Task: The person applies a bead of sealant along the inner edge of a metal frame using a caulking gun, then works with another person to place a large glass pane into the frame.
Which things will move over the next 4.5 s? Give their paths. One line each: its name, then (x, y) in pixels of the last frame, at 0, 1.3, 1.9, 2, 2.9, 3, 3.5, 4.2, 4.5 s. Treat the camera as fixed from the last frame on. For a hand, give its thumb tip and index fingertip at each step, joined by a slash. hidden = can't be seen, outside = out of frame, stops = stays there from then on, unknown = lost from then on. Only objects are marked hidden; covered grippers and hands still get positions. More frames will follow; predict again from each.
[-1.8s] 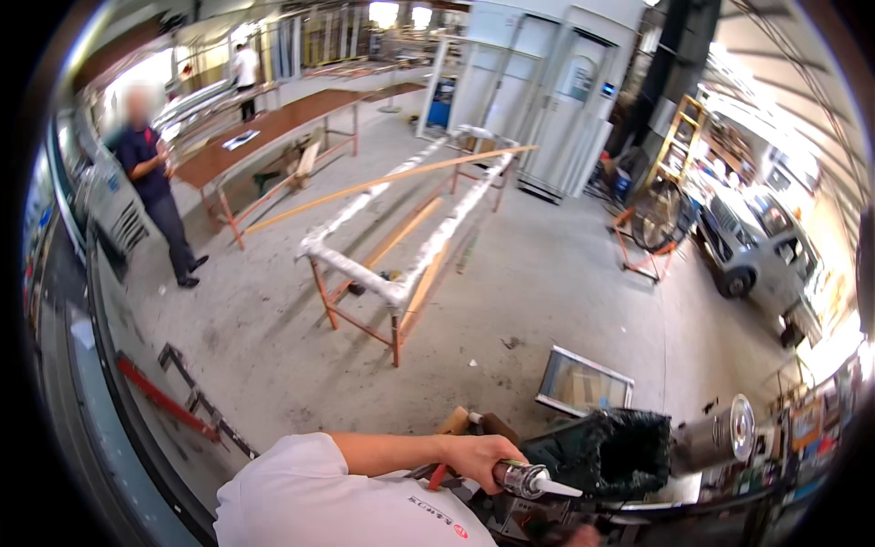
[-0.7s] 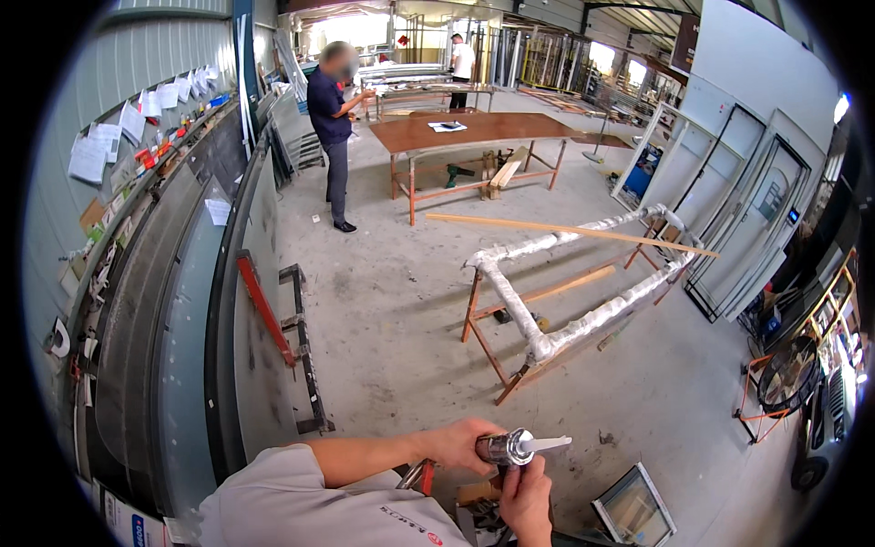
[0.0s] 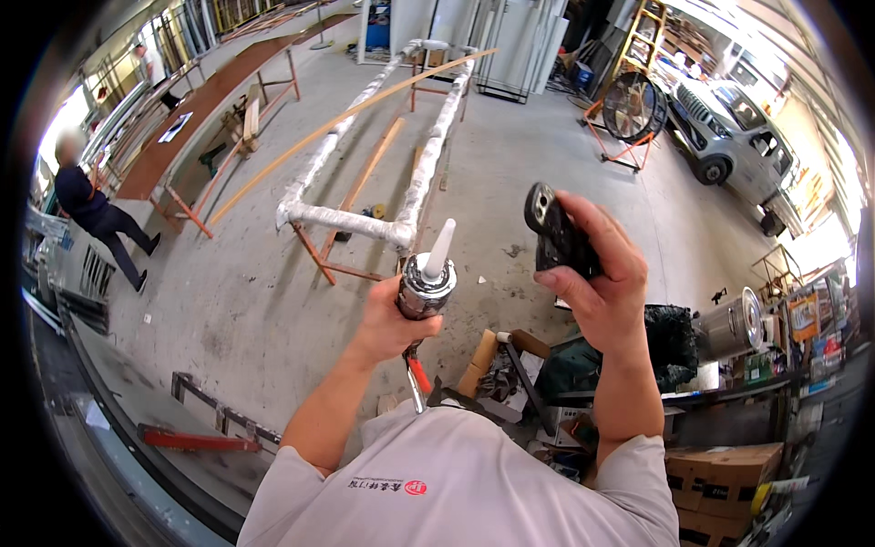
caulking gun with white and green sealant cartridge: (420, 301) (414, 317) (414, 313) (413, 313) (409, 314) (408, 315) (404, 318) (408, 319) (393, 288)
black handheld nozzle cutter: (561, 235) (456, 261) (461, 257) (461, 257) (454, 262) (453, 264) (444, 270) (448, 271) (484, 242)
left hand: (440, 321)/(435, 299) (435, 333)/(429, 312) (432, 329)/(430, 307) (432, 328)/(430, 306) (429, 328)/(427, 305) (427, 328)/(425, 305) (425, 331)/(424, 307) (426, 333)/(429, 304) (410, 314)/(403, 294)
right hand: (539, 273)/(566, 199) (451, 309)/(461, 238) (458, 301)/(465, 238) (457, 300)/(463, 237) (451, 302)/(456, 241) (451, 304)/(455, 245) (446, 312)/(454, 260) (453, 298)/(460, 253) (493, 239)/(482, 222)

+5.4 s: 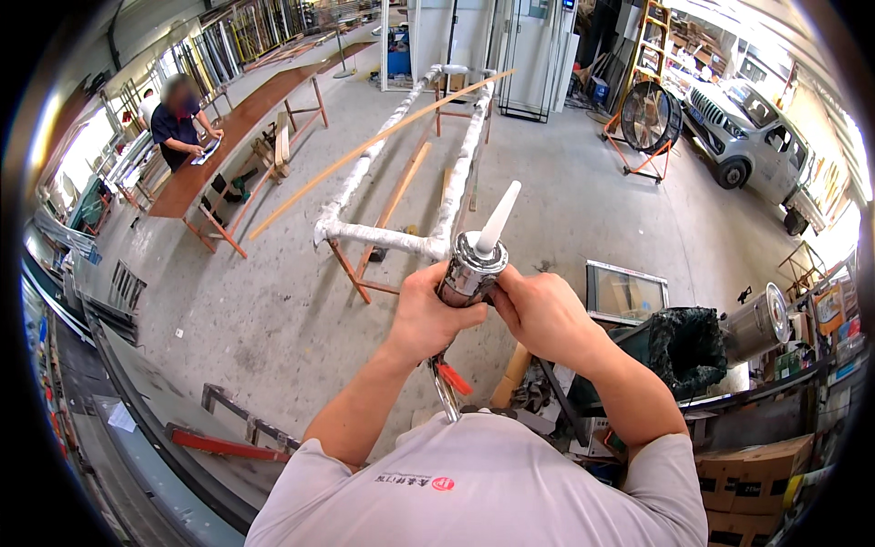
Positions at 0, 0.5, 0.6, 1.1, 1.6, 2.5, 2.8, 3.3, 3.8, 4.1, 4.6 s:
caulking gun with white and green sealant cartridge: (463, 282) (464, 293) (459, 302) (443, 305) (458, 309) (461, 318) (461, 324) (463, 329) (466, 333) (464, 335) (462, 339)
black handheld nozzle cutter: (494, 290) (497, 310) (500, 302) (490, 311) (559, 233) (520, 252) (523, 259) (526, 271) (530, 276) (527, 278) (526, 284)
left hand: (482, 309)/(478, 289) (480, 321)/(473, 296) (478, 325)/(475, 300) (464, 324)/(460, 308) (474, 333)/(467, 314) (481, 335)/(479, 313) (480, 337)/(476, 322) (483, 346)/(482, 321) (485, 348)/(485, 326) stops
right hand: (497, 294)/(504, 288) (502, 304)/(497, 294) (498, 312)/(497, 298) (500, 322)/(501, 308) (556, 269)/(571, 194) (508, 313)/(530, 226) (511, 315)/(534, 239) (519, 326)/(542, 252) (514, 335)/(546, 257) (515, 330)/(546, 263) (513, 334)/(544, 266)

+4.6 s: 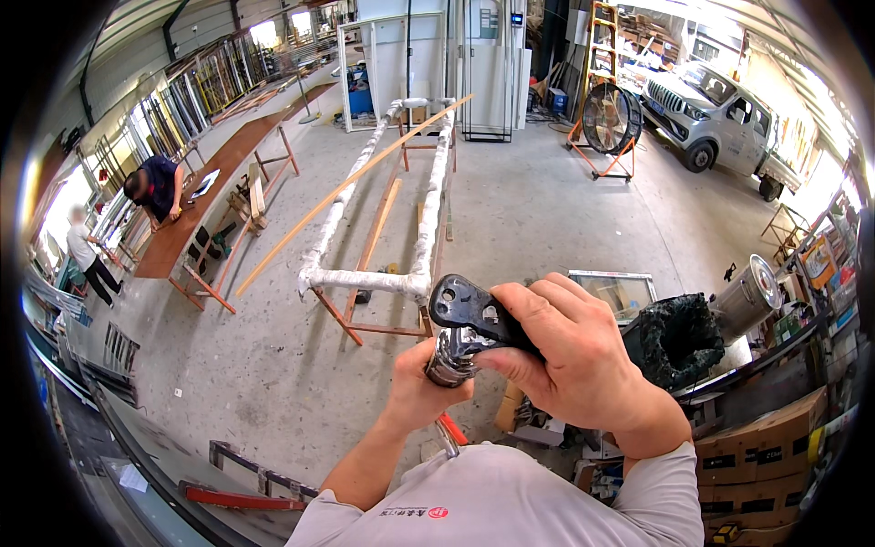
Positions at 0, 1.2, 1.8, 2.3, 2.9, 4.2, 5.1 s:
caulking gun with white and green sealant cartridge: (448, 369) (449, 364) (451, 355) (453, 346) (520, 333) (646, 362) (292, 373)
black handheld nozzle cutter: (489, 315) (500, 317) (506, 308) (518, 307) (660, 282) hidden hidden
left hand: (469, 381)/(465, 359) (470, 373)/(466, 350) (474, 364)/(470, 338) (475, 355)/(471, 324) (535, 346)/(533, 326) (650, 383)/(657, 359) (343, 374)/(308, 346)
right hand: (485, 360)/(504, 296) (499, 360)/(513, 303) (503, 348)/(521, 295) (519, 338)/(533, 293) (657, 289)/(652, 274) (736, 349)/(723, 339) (261, 334)/(266, 343)

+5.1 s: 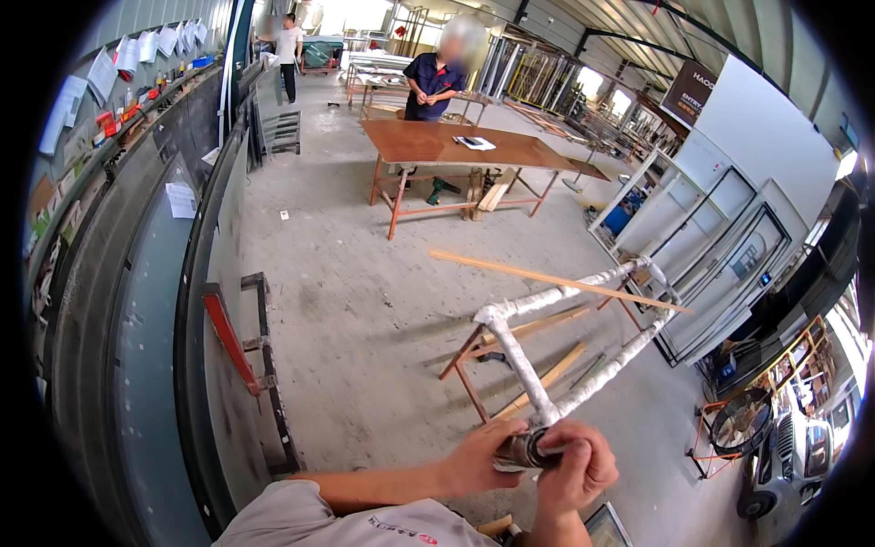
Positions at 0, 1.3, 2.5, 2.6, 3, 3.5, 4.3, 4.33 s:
caulking gun with white and green sealant cartridge: (514, 451) (402, 196) (330, 103) (325, 95) (314, 86) (307, 72) (311, 63) (311, 63)
left hand: (520, 472)/(526, 431) (405, 225)/(393, 214) (331, 119)/(327, 117) (327, 106)/(324, 108) (317, 97)/(315, 99) (310, 81)/(311, 82) (303, 56)/(303, 58) (304, 56)/(304, 58)
right hand: (583, 443)/(561, 439) (417, 172)/(417, 167) (335, 92)/(338, 89) (331, 88)/(333, 87) (319, 80)/(322, 80) (309, 64)/(313, 64) (344, 66)/(343, 70) (347, 67)/(345, 71)

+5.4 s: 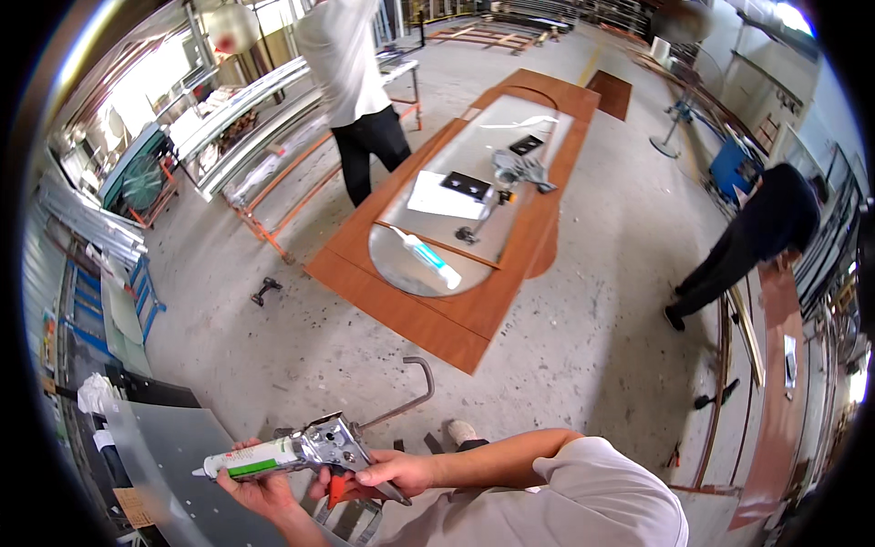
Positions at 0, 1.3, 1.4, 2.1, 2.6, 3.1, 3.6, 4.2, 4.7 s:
caulking gun with white and green sealant cartridge: (284, 454) (228, 153) (236, 145) (250, 101) (242, 103) (236, 130) (229, 147) stops
left hand: (224, 464)/(233, 453) (212, 145)/(215, 140) (220, 135)/(223, 131) (234, 95)/(236, 93) (231, 102)/(228, 104) (219, 150)/(223, 149) (214, 169)/(217, 167) stops
right hand: (358, 476)/(322, 477) (257, 168)/(253, 169) (260, 161)/(258, 161) (270, 108)/(269, 109) (271, 91)/(266, 97) (259, 112)/(248, 117) (250, 128)/(246, 132) (247, 129)/(244, 132) (243, 125)/(237, 134)

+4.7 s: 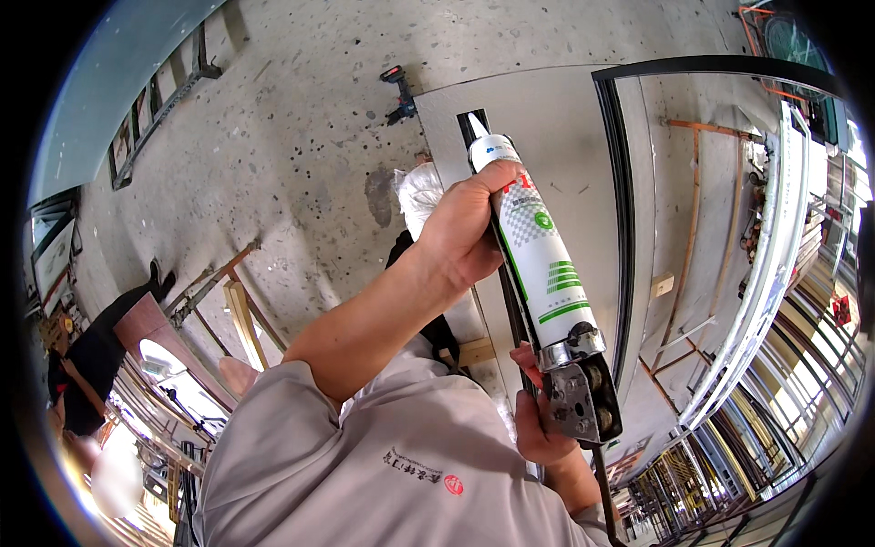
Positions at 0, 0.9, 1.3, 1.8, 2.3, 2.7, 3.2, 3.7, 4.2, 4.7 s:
left hand: (510, 163)/(527, 179) (516, 164)/(525, 177) (514, 167)/(523, 180) (514, 171)/(524, 184) (511, 172)/(521, 183) (506, 172)/(518, 182) (509, 171)/(518, 184) (509, 172)/(519, 187) (509, 168)/(518, 183) (515, 187)/(523, 196)
right hand: (535, 403)/(531, 364) (532, 402)/(535, 366) (532, 397)/(534, 372) (533, 401)/(535, 375) (531, 402)/(532, 378) (528, 403)/(529, 382) (512, 426)/(529, 373) (522, 414)/(530, 377) (521, 409)/(528, 383) (530, 415)/(535, 397)

